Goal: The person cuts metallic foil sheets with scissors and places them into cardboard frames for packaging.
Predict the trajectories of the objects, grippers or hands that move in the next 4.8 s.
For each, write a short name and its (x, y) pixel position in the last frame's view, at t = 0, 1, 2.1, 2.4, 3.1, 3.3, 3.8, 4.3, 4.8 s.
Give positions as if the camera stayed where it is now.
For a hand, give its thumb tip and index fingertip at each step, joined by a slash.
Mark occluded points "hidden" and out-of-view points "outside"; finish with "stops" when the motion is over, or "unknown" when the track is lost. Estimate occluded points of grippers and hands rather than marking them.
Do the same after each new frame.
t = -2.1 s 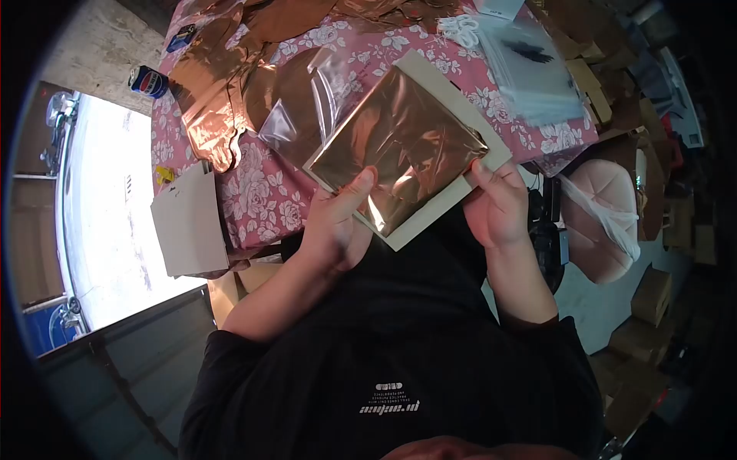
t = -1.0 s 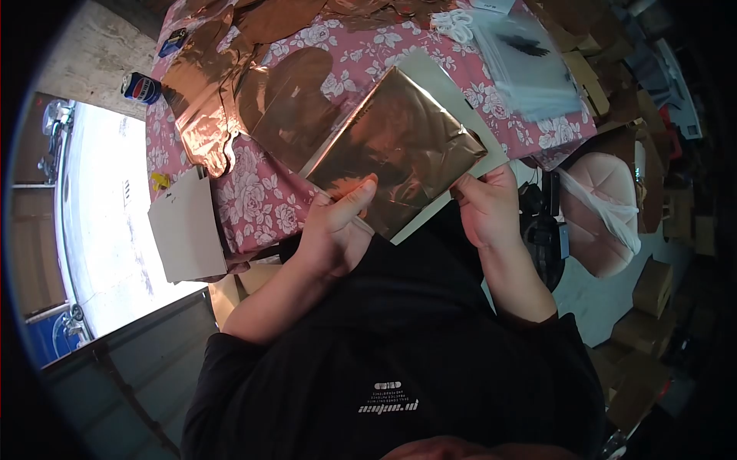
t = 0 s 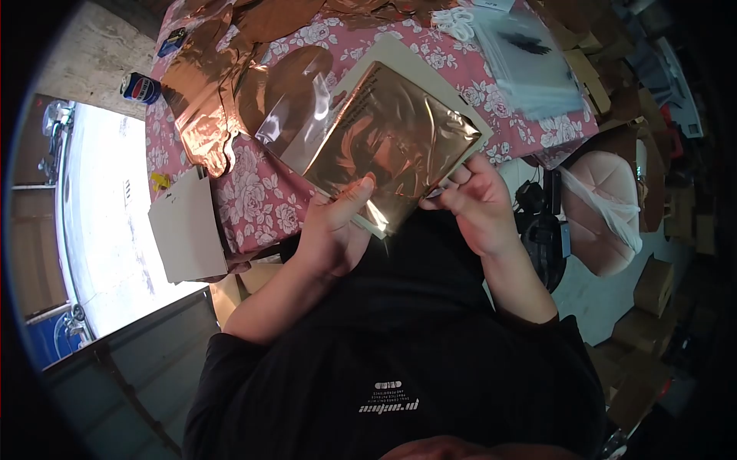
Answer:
gold foil packet with cardboard backing: (393, 138) (379, 134) (394, 166) (392, 184) (377, 204) (378, 208) (380, 189) (382, 186) (379, 180)
left hand: (373, 178)/(372, 142) (377, 190)/(378, 156) (283, 168)/(306, 140) (330, 193)/(332, 164) (289, 174)/(300, 160) (299, 184)/(308, 177) (305, 197)/(312, 196) (304, 183)/(313, 188) (309, 195)/(321, 185)
right hand: (451, 177)/(445, 145) (401, 197)/(429, 137) (450, 200)/(445, 171) (454, 198)/(449, 185) (445, 172)/(438, 164) (440, 177)/(436, 169) (446, 174)/(438, 169) (454, 183)/(442, 174) (444, 172)/(432, 167)

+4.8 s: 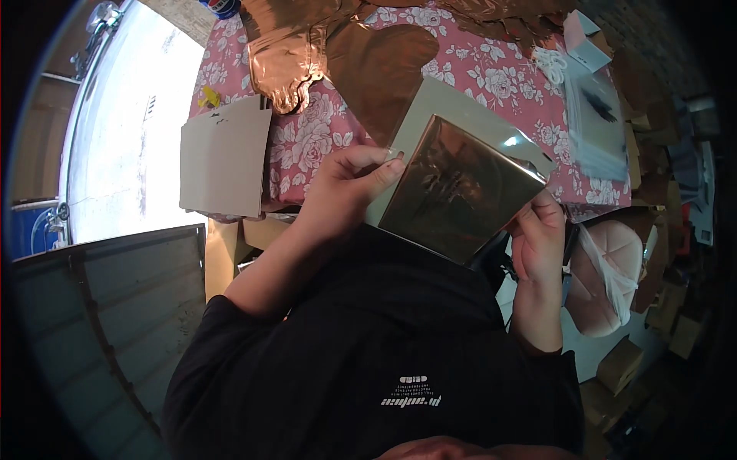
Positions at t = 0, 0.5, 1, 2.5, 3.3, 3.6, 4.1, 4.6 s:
gold foil packet with cardboard backing: (459, 178) (457, 183) (456, 185) (435, 162) (438, 123) (434, 115) stops
left hand: (396, 167)/(406, 162) (402, 159)/(402, 167) (398, 162)/(397, 165) (409, 180)/(400, 145) (415, 112)/(408, 56) (463, 171)/(462, 122) (447, 188)/(461, 151) (467, 171)/(479, 140)
right hand: (520, 193)/(512, 185) (513, 209)/(505, 201) (509, 208)/(505, 199) (481, 221)/(489, 178) (608, 46)/(612, 42) (592, 32)/(591, 30) (598, 20)/(601, 24) (532, 178)/(538, 172)

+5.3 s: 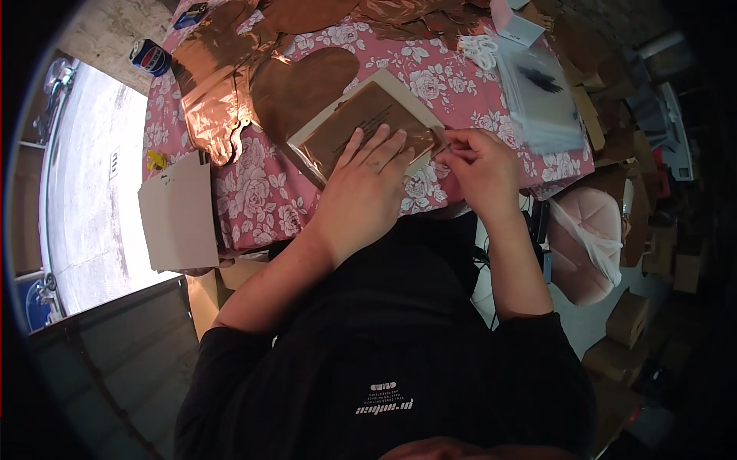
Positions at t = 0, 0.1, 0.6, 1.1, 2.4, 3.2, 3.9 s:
gold foil packet with cardboard backing: (366, 133) (366, 133) (366, 133) (366, 133) (437, 153) (441, 203) (455, 244)
right hand: (443, 154)/(451, 135) (442, 157)/(451, 134) (452, 147)/(460, 133) (457, 148)/(464, 142) (499, 199)/(506, 171) (503, 190)/(503, 143) (461, 232)/(457, 183)

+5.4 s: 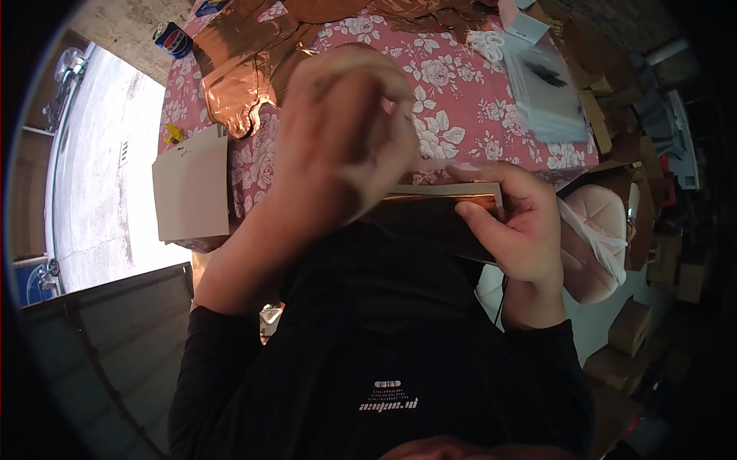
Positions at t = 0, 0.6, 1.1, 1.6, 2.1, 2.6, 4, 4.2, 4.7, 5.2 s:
gold foil packet with cardboard backing: (432, 219) (448, 218) (447, 216) (444, 202) (462, 189) (449, 191) (379, 233) (376, 234) (381, 234) (368, 235)
left hand: (392, 119)/(399, 102) (425, 152)/(443, 139) (426, 145)/(442, 140) (234, 88)/(228, 83) (272, 267)/(271, 266) (280, 228)/(282, 224) (300, 187)/(323, 174) (300, 195)/(323, 186) (323, 197)/(324, 168) (305, 195)/(299, 156)
right hand: (462, 207)/(451, 168) (465, 207)/(458, 153) (465, 202)/(462, 146) (501, 187)/(507, 142) (526, 170)/(526, 133) (512, 163)/(510, 127) (450, 181)/(442, 168) (450, 184)/(440, 175) (436, 181)/(434, 166) (408, 188)/(409, 181)

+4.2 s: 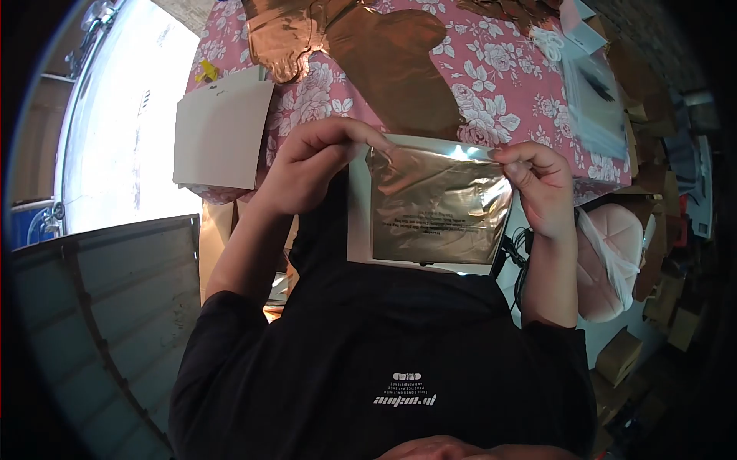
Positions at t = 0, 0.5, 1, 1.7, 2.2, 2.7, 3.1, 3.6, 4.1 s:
gold foil packet with cardboard backing: (428, 205) (434, 205) (425, 203) (184, 284) hidden hidden hidden hidden hidden
left hand: (354, 146)/(381, 142) (382, 152)/(388, 121) (365, 145)/(364, 103) (173, 302)/(173, 293) (194, 280)/(187, 283) (265, 38)/(267, 8) outside outside outside
right hand: (508, 168)/(499, 157) (496, 162)/(495, 147) (474, 161)/(474, 155) (492, 127)/(482, 122) (430, 166)/(441, 152) (397, 164)/(394, 117) (445, 113)/(451, 73) outside outside

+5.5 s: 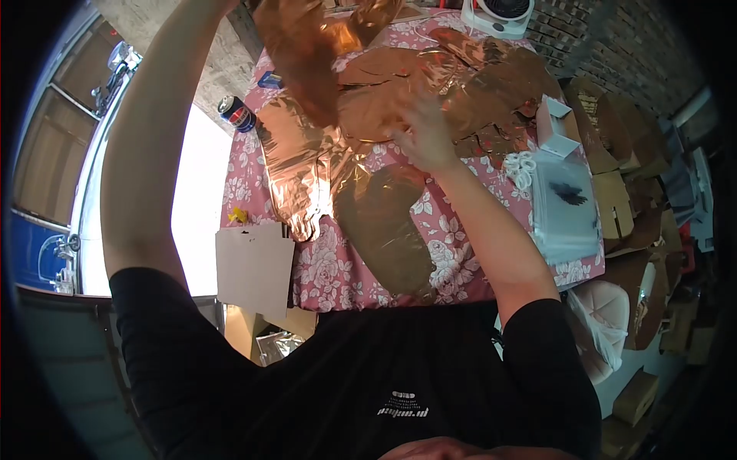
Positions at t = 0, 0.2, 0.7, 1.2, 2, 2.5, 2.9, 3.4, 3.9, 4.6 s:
copper letter-A foil balloon: hidden (306, 65) (358, 169) (413, 213) (426, 217) stops
copper foil balloon sheet: (501, 92) (501, 92) (501, 92) (501, 92) (501, 92) (495, 106) (488, 92) (477, 76) (502, 90) (510, 73)

